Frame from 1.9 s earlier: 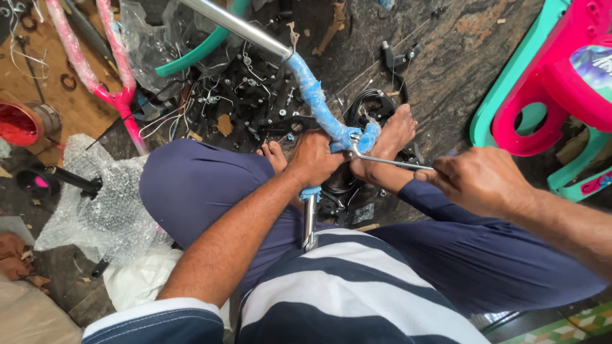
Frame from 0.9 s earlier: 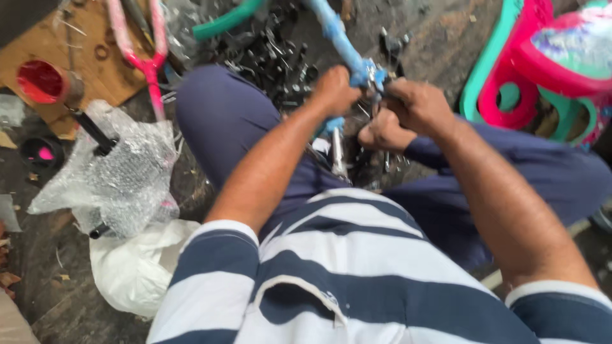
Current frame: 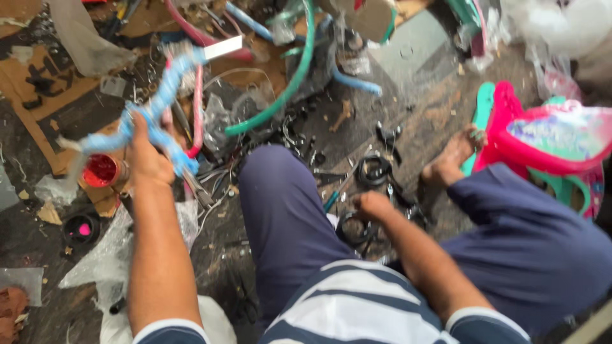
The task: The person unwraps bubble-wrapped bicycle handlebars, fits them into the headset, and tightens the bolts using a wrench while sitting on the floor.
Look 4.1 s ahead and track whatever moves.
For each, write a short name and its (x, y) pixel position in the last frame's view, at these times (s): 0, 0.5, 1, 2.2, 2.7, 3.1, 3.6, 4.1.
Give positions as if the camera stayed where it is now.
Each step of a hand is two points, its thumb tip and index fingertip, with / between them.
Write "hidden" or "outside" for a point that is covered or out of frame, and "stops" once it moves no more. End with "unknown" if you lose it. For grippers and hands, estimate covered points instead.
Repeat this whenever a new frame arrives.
blue-wrapped handlebar with bare chrome end and stem: (143, 119) (181, 165) (184, 170) stops
steel wrench: (358, 190) (348, 198) (361, 207) stops
fully blue-wrapped handlebar with stem: (330, 69) (330, 69) (330, 69) (316, 81) (321, 77) (322, 71) (321, 76) (329, 103)
curved mint-green fender: (301, 72) (301, 72) (301, 72) (301, 72) (314, 21) outside (234, 50) (234, 50)
dark chainwheel crank in a plastic bag: (314, 75) (314, 75) (314, 75) (314, 75) (314, 75) (314, 75) (314, 75) (316, 87)
chainwheel crank in a bluish plastic bag: (354, 53) (354, 53) (354, 53) (354, 53) (354, 53) (354, 53) (366, 47) (378, 61)
left hand: (134, 114)/(157, 115) (179, 157)/(184, 161) (243, 95)/(233, 87) (346, 40)/(349, 42) (313, 61)/(302, 43) (255, 42)/(241, 19) (305, 64)/(297, 61) (299, 50)/(293, 46)
right hand: (353, 213)/(356, 205) (342, 201)/(343, 195) (354, 119)/(358, 108) (362, 94)/(367, 85) (360, 99)/(367, 89) (362, 99)/(369, 90) (354, 100)/(359, 87) (360, 107)/(368, 97)

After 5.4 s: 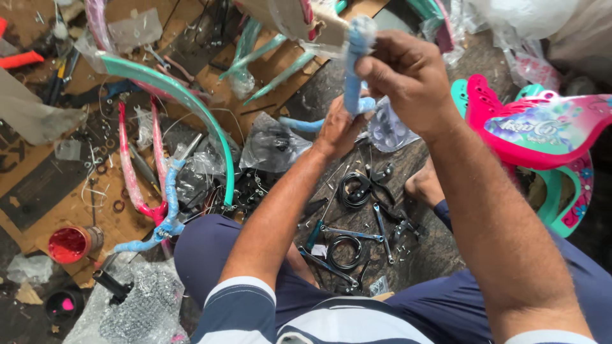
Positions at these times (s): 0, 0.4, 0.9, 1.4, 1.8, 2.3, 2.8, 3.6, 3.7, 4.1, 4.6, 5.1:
fully blue-wrapped handlebar with stem: (354, 105) (373, 105) (356, 142) (348, 144) (353, 146) (352, 141) (346, 143) (341, 133) (342, 131) (345, 126) (343, 123) (328, 133)
left hand: (371, 112)/(368, 92) (361, 77)/(349, 76) (310, 134)/(300, 127) (261, 149)/(245, 139) (263, 148)/(252, 141) (265, 144)/(248, 136) (261, 153)/(242, 148) (259, 139)/(245, 131) (259, 142)/(243, 133) (249, 139)/(240, 131) (260, 135)/(246, 130) (312, 149)/(297, 130)
right hand: (362, 68)/(359, 45) (366, 207)/(390, 175) (407, 170)/(412, 179) (423, 181)/(445, 182) (426, 186)/(444, 185) (438, 175)/(456, 173) (436, 171)/(446, 161) (424, 159)/(436, 148) (427, 156)/(441, 148) (435, 153)/(456, 148) (422, 150)/(441, 145) (392, 198)/(409, 198)

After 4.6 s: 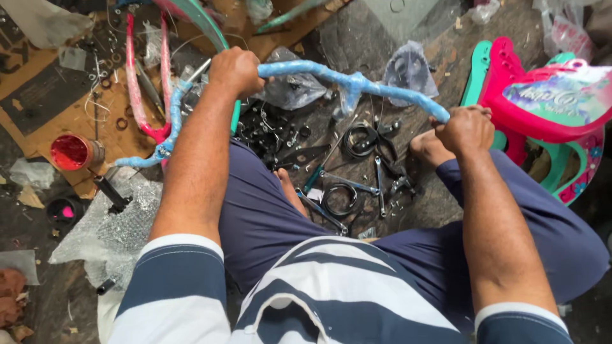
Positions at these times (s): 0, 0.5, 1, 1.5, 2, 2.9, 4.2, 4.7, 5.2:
fully blue-wrapped handlebar with stem: (355, 83) (339, 90) (306, 101) (260, 149) (244, 172) (243, 177) (230, 176) (235, 179) (224, 185)
left hand: (268, 85)/(254, 78) (321, 105)/(308, 82) (316, 109)/(310, 71) (251, 170)/(241, 164) (234, 191)/(225, 176) (207, 171)/(200, 170) (226, 192)/(220, 178) (218, 164)/(209, 159) (219, 162)/(212, 156)
right hand: (430, 121)/(450, 119) (395, 164)/(412, 166) (374, 149)/(387, 143) (267, 198)/(264, 174) (255, 222)/(267, 193) (260, 225)/(270, 187) (240, 199)/(231, 164) (245, 203)/(241, 170) (257, 179)/(222, 182)

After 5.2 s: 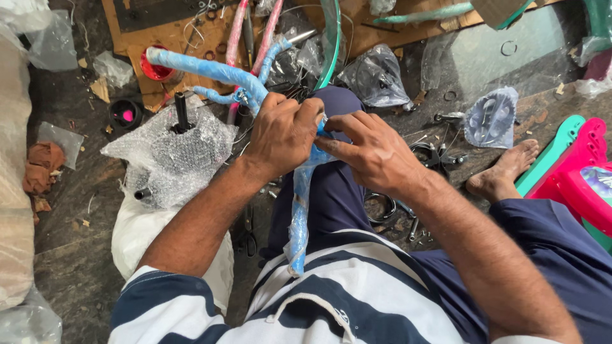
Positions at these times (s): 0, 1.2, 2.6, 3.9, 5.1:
fully blue-wrapped handlebar with stem: (316, 141) (323, 142) (324, 150) (321, 141) (320, 147)
left hand: (321, 118)/(319, 109) (329, 104)/(328, 97) (320, 150)/(316, 144) (321, 178)/(324, 171) (319, 144)/(303, 130)
right hand: (347, 151)/(318, 138) (339, 162)/(351, 144) (325, 163)/(335, 139) (327, 163)/(334, 142) (331, 174)/(338, 175)

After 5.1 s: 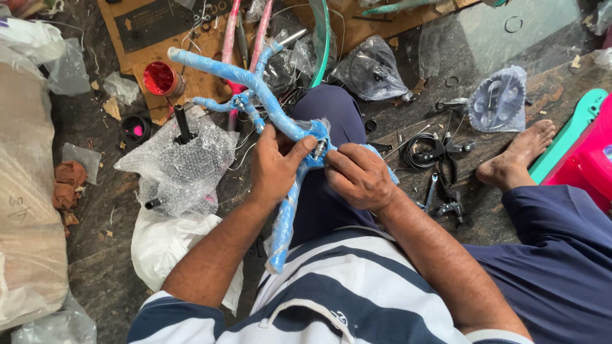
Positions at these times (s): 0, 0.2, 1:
right hand: (327, 169)/(333, 171) (330, 174)/(334, 170) (323, 180)/(319, 166)

